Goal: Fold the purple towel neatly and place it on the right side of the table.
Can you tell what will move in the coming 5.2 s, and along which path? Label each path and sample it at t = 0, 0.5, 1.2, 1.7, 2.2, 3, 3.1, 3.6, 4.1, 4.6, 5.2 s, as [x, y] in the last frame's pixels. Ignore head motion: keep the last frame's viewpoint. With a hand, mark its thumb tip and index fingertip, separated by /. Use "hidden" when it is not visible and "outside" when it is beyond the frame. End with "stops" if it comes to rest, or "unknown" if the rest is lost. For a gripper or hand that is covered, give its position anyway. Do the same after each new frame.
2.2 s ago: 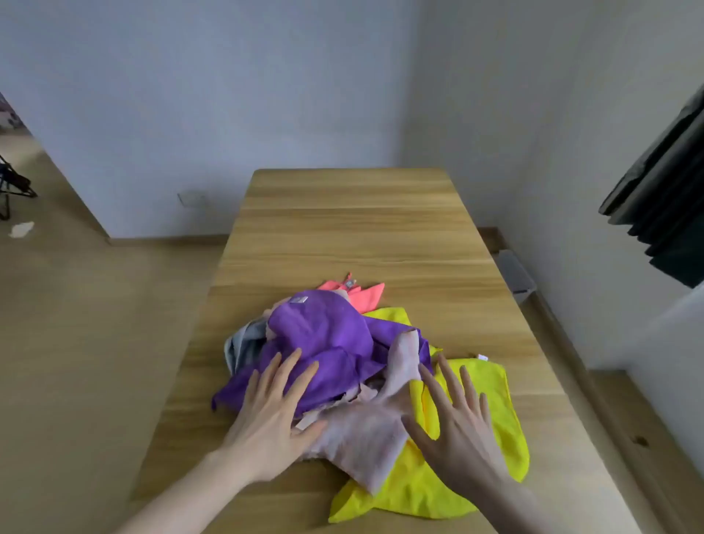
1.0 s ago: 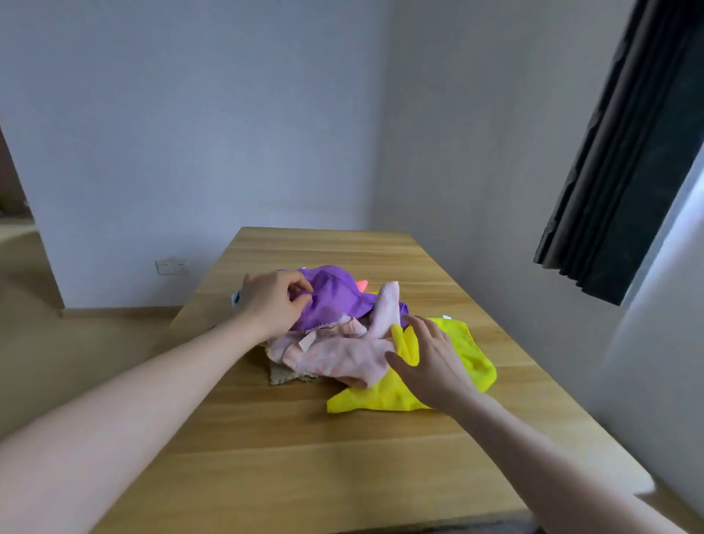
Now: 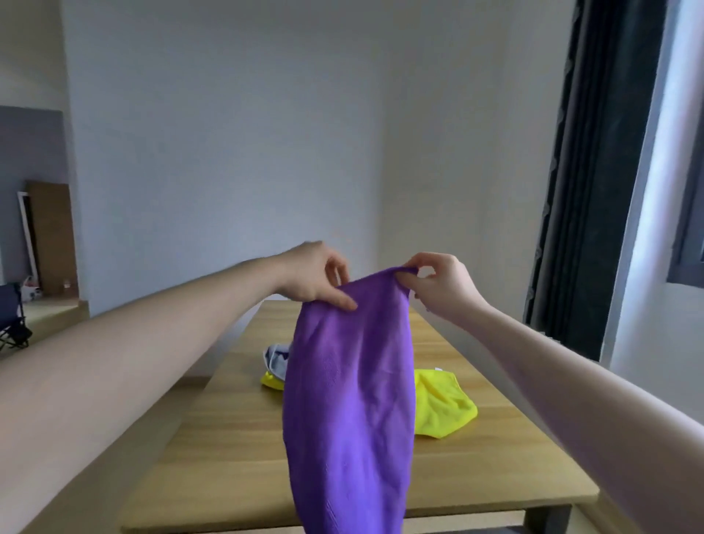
purple towel: [352, 396] [375, 398] [363, 295] [361, 441] [359, 471] [351, 438] stops
left hand: [357, 303]/[347, 288] [298, 306]/[290, 312] [312, 226]/[312, 238] [306, 420]/[290, 435] [298, 468]/[287, 477] [293, 401]/[285, 415] [293, 403]/[286, 417] [291, 401]/[287, 410] [290, 404]/[283, 412] [293, 415]/[290, 405] [294, 408]/[294, 406]
right hand: [402, 274]/[402, 277] [445, 285]/[438, 289] [454, 247]/[445, 254] [447, 406]/[445, 422] [442, 438]/[445, 449] [408, 388]/[410, 392] [405, 390]/[407, 394] [403, 394]/[404, 400] [397, 395]/[401, 399] [393, 401]/[399, 395] [400, 397]/[398, 396]

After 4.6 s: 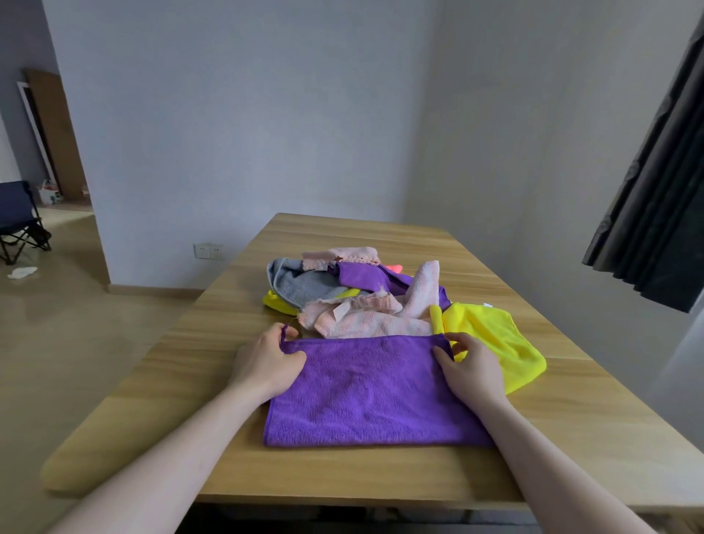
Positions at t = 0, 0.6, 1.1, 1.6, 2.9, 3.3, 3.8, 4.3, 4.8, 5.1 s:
purple towel: [371, 391] [372, 390] [378, 386] [383, 411] [371, 412] [412, 412] [419, 416] [401, 420] [374, 428] [361, 428]
left hand: [301, 351]/[298, 337] [303, 343]/[303, 341] [301, 343]/[304, 343] [293, 397]/[285, 394] [430, 428]/[424, 387] [328, 387]/[322, 376] [344, 389]/[331, 392] [345, 392]/[338, 392] [345, 388]/[344, 391] [332, 378]/[325, 410]
right hand: [436, 345]/[444, 337] [448, 341]/[445, 340] [474, 349]/[465, 345] [497, 426]/[488, 423] [472, 411]/[480, 405] [512, 386]/[518, 384] [515, 399]/[518, 381] [458, 358]/[460, 350] [372, 380]/[377, 366] [367, 397]/[361, 388]

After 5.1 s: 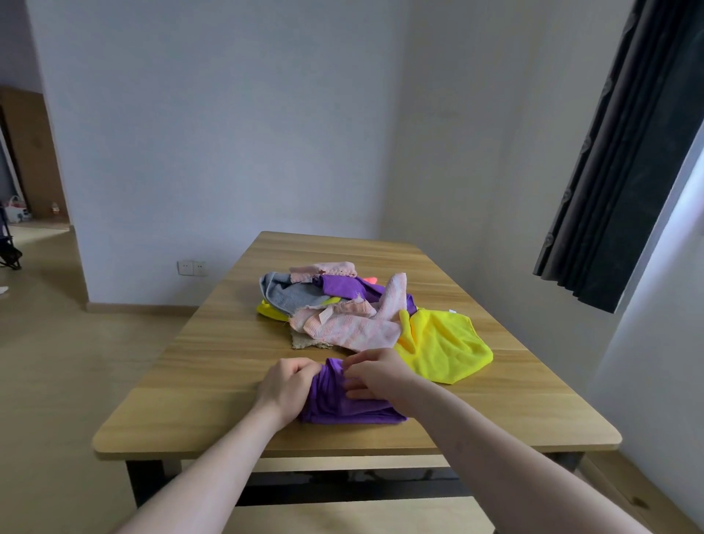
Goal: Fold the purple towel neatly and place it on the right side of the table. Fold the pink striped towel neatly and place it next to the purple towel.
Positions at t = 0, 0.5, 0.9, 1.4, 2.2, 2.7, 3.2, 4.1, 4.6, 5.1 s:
purple towel: [343, 399] [354, 390] [341, 403] [329, 385] [497, 381] [528, 380] [542, 383] [555, 400] stops
pink striped towel: [354, 325] [354, 325] [354, 325] [354, 325] [354, 325] [354, 325] [354, 325] [354, 325] [358, 328] [369, 310]
left hand: [320, 362]/[315, 388] [334, 374]/[326, 375] [317, 365]/[333, 368] [322, 365]/[321, 365] [335, 387]/[333, 386] [333, 389]/[333, 387] [333, 391]/[332, 388] [333, 376]/[338, 363] [321, 318]/[324, 317] [338, 265]/[342, 258]
right hand: [347, 375]/[342, 369] [370, 385]/[394, 377] [362, 388]/[362, 360] [342, 383]/[354, 369] [515, 372]/[510, 355] [502, 385]/[507, 368] [527, 397]/[520, 373] [411, 385]/[415, 357] stops

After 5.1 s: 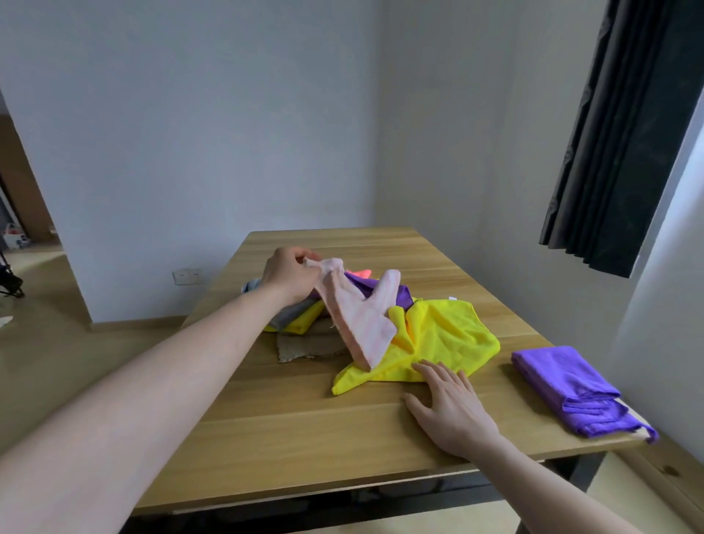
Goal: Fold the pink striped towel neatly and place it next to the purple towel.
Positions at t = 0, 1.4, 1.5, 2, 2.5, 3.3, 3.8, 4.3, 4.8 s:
pink striped towel: [357, 312] [290, 306] [302, 309] [337, 303] [318, 344] [357, 374] [343, 323] [376, 184] [378, 382]
left hand: [315, 268]/[320, 260] [296, 100]/[280, 112] [281, 101]/[263, 123] [292, 25]/[247, 48] [379, 111]/[319, 124] [331, 271]/[277, 265] [258, 139]/[257, 154] [260, 71]/[265, 73] [276, 361]/[242, 357]
right hand: [406, 389]/[413, 359] [409, 231]/[420, 261] [433, 240]/[433, 262] [438, 209]/[450, 214] [405, 167]/[392, 162] [471, 165]/[525, 186] [492, 137]/[483, 163] [559, 15]/[558, 63] [522, 320]/[506, 330]

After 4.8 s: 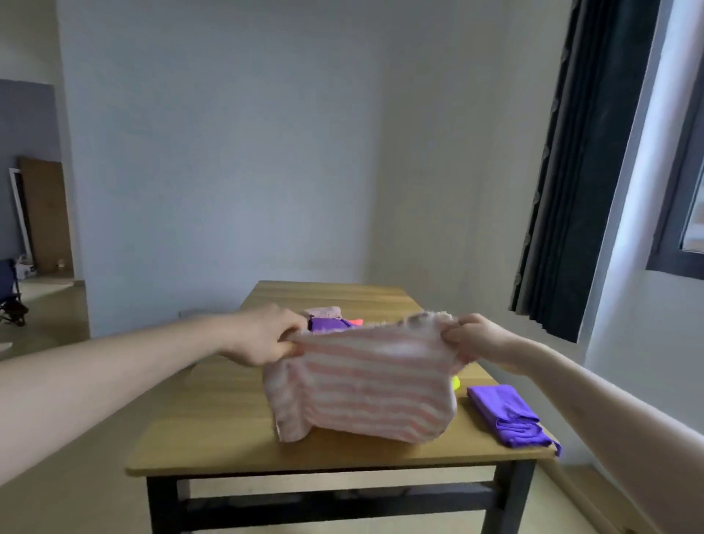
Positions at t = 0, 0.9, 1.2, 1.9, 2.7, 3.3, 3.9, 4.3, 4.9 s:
pink striped towel: [361, 380] [359, 424] [357, 425] [351, 428] [349, 430] [347, 428] [350, 424] [352, 396] [350, 412]
left hand: [303, 356]/[284, 352] [301, 382]/[281, 389] [293, 381]/[269, 386] [288, 380]/[278, 387] [281, 389]/[278, 388] [285, 391]/[277, 383] [291, 395]/[275, 401] [296, 355]/[299, 357] [278, 404]/[283, 407]
right hand: [451, 347]/[441, 352] [430, 378]/[438, 387] [417, 377]/[418, 380] [413, 387]/[418, 386] [412, 396]/[418, 378] [409, 396]/[409, 401] [414, 391]/[415, 402] [421, 369]/[415, 367] [422, 419]/[412, 419]

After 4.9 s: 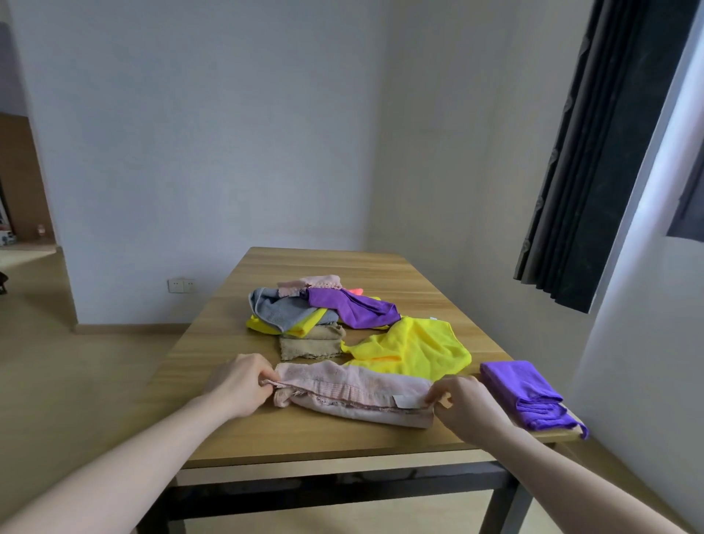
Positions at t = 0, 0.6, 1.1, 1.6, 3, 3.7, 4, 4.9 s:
pink striped towel: [354, 393] [362, 392] [362, 395] [369, 401] [367, 398] [355, 400] [339, 406] [332, 400]
left hand: [272, 385]/[278, 389] [367, 393]/[363, 364] [366, 405]/[359, 372] [374, 418]/[366, 382] [299, 382]/[299, 384] [305, 392]/[298, 390] stops
right hand: [435, 401]/[424, 401] [385, 395]/[390, 366] [386, 398]/[394, 371] [395, 399]/[404, 369] [428, 384]/[428, 382] [386, 345]/[388, 342] [333, 362]/[336, 360] [358, 382]/[359, 364]

